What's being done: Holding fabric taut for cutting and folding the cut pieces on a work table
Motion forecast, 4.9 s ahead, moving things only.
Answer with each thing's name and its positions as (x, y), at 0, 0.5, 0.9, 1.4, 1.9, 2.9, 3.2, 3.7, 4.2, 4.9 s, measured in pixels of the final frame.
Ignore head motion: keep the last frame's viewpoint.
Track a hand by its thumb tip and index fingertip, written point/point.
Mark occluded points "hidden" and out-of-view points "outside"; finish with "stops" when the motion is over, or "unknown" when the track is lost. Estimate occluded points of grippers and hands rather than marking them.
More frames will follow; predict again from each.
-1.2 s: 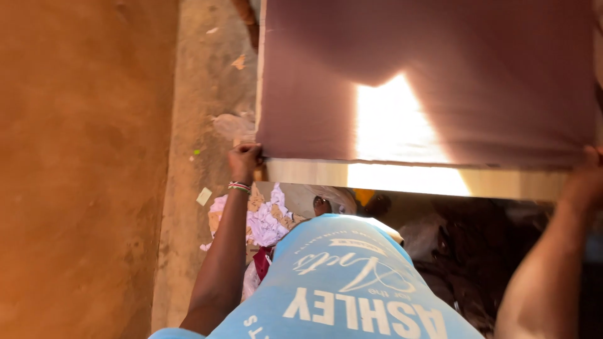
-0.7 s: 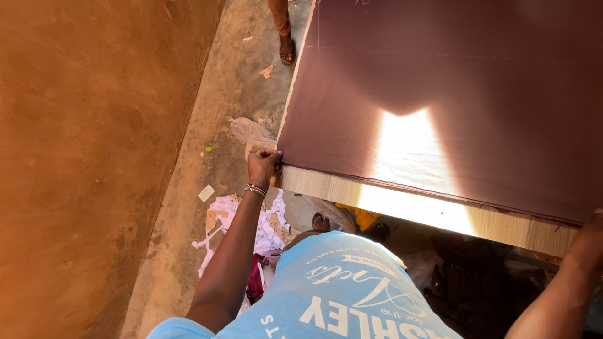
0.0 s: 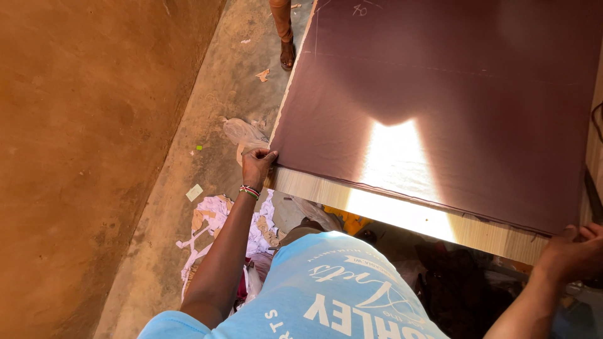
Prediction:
dark maroon fabric stack: (443, 80) (442, 77) (442, 73) (441, 67) (433, 72) (424, 86) (433, 71) (435, 79) (454, 77) (384, 57)
left hand: (277, 152)/(272, 156) (278, 152)/(272, 156) (278, 151)/(273, 158) (281, 155)/(268, 158) (282, 154)/(273, 159) (283, 154)/(272, 164) (282, 153)/(275, 161) (283, 152)/(272, 153) (280, 153)/(267, 152) (271, 144)/(264, 143)
right hand: (575, 228)/(591, 227) (575, 230)/(590, 227) (574, 227)/(590, 229) (562, 224)/(579, 226) (563, 224)/(580, 220) (570, 220)/(589, 225) (572, 215)/(593, 219) (570, 223)/(588, 223) (574, 223)/(596, 225) (478, 227)/(494, 232)

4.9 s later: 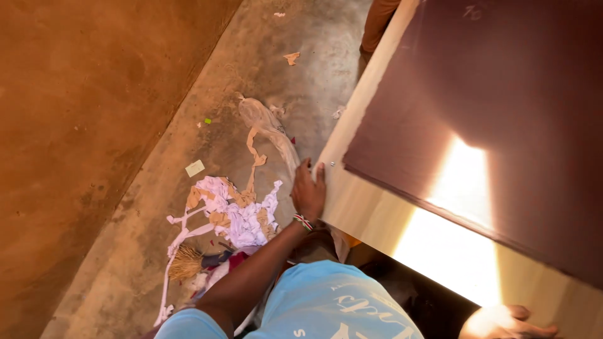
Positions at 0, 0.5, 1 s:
right hand: (536, 316)/(559, 330) (495, 302)/(521, 310) (334, 282)/(344, 287)

